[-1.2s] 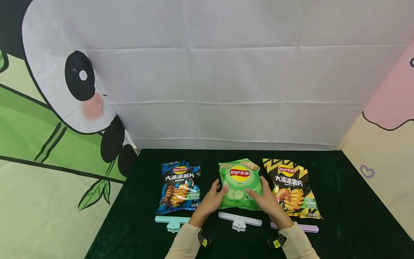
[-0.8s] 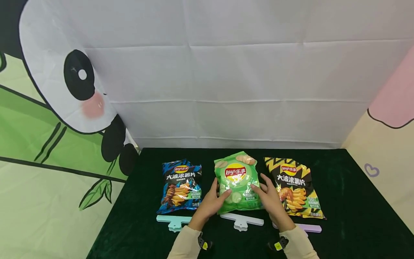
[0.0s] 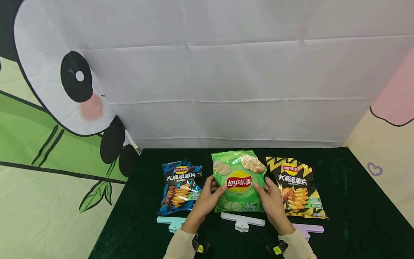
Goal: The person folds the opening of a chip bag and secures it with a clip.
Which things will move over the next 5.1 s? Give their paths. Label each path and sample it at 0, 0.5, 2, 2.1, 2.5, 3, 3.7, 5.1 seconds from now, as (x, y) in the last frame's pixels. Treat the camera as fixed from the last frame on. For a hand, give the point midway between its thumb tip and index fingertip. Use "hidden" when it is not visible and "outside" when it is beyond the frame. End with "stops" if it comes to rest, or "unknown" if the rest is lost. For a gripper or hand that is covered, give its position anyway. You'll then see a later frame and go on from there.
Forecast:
left hand: (215, 178) (222, 152) (236, 160) (236, 160) (236, 161) (237, 163) (241, 164) (237, 161)
right hand: (249, 178) (247, 178) (254, 177) (254, 178) (255, 178) (256, 177) (247, 178) (250, 193)

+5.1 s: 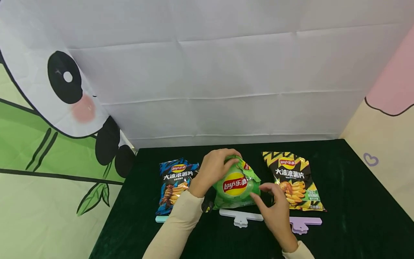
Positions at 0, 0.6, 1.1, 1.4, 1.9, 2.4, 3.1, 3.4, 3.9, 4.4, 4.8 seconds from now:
white bag clip: (241, 217) (240, 216) (241, 216) (241, 213) (247, 210) (257, 191) (255, 169) (253, 171) (252, 173) stops
left hand: (234, 158) (233, 158) (233, 158) (233, 159) (234, 158) (232, 159) (232, 161) (230, 161) (227, 158) (227, 158) (226, 154)
right hand: (248, 190) (235, 223) (238, 217) (236, 218) (241, 210) (253, 191) (257, 171) (255, 171) (254, 171) (252, 171) (251, 170)

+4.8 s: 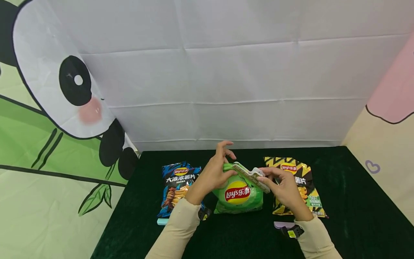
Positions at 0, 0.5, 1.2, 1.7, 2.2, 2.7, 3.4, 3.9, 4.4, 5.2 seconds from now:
green Lay's chip bag: (238, 189) (238, 189) (236, 187) (236, 183) (234, 179) (235, 175) stops
white bag clip: (252, 177) (253, 178) (252, 174) (251, 171) (247, 162) (247, 159) (244, 158) (243, 162) stops
left hand: (229, 157) (222, 158) (222, 195) (219, 194) (217, 193) (214, 184) (215, 179) (215, 182) (232, 177) (270, 192)
right hand: (253, 174) (254, 172) (251, 181) (248, 187) (245, 194) (245, 186) (245, 181) (245, 181) (262, 178) (306, 185)

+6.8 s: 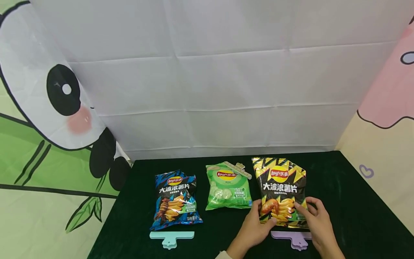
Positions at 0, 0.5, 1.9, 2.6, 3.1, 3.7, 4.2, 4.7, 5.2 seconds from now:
black and yellow Lay's chip bag: (281, 193) (261, 193) (230, 218) (232, 218) (233, 219) stops
left hand: (264, 207) (243, 209) (212, 225) (195, 191) (226, 186) (228, 190) (227, 191) stops
right hand: (291, 197) (270, 199) (241, 212) (246, 203) (249, 202) (250, 202) (252, 203) (247, 202) (244, 204)

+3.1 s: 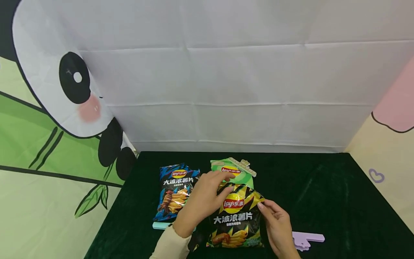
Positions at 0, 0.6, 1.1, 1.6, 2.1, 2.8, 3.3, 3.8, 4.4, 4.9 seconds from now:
purple bag clip: (301, 238) (301, 238) (301, 238) (301, 238) (301, 238) (301, 238) (301, 238) (297, 234) (295, 227) (295, 225)
left hand: (229, 183) (232, 187) (230, 187) (229, 190) stops
right hand: (252, 200) (253, 200) (255, 201) (250, 200) (246, 201) (259, 204) (283, 232) (289, 234) (293, 224) (289, 223)

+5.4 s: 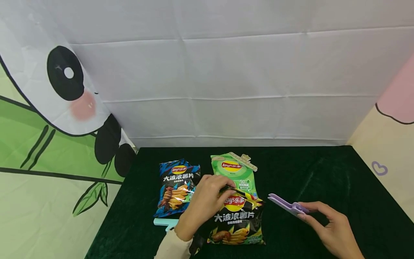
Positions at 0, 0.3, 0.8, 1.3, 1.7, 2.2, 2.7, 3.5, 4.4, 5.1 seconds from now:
black and yellow Lay's chip bag: (236, 216) (236, 216) (236, 217) (235, 220) (235, 222) (234, 221) (235, 220) (235, 217) (241, 203) (266, 180)
purple bag clip: (292, 209) (283, 210) (271, 207) (259, 207) (247, 203) (244, 200) (245, 200) (247, 196) (249, 181) (271, 157)
left hand: (230, 189) (230, 189) (232, 192) (223, 191) (222, 189) (220, 185) (220, 216) (219, 221) (220, 216) (243, 197)
right hand: (292, 210) (285, 210) (273, 207) (261, 206) (251, 201) (247, 198) (249, 195) (243, 220) (246, 212) (277, 187)

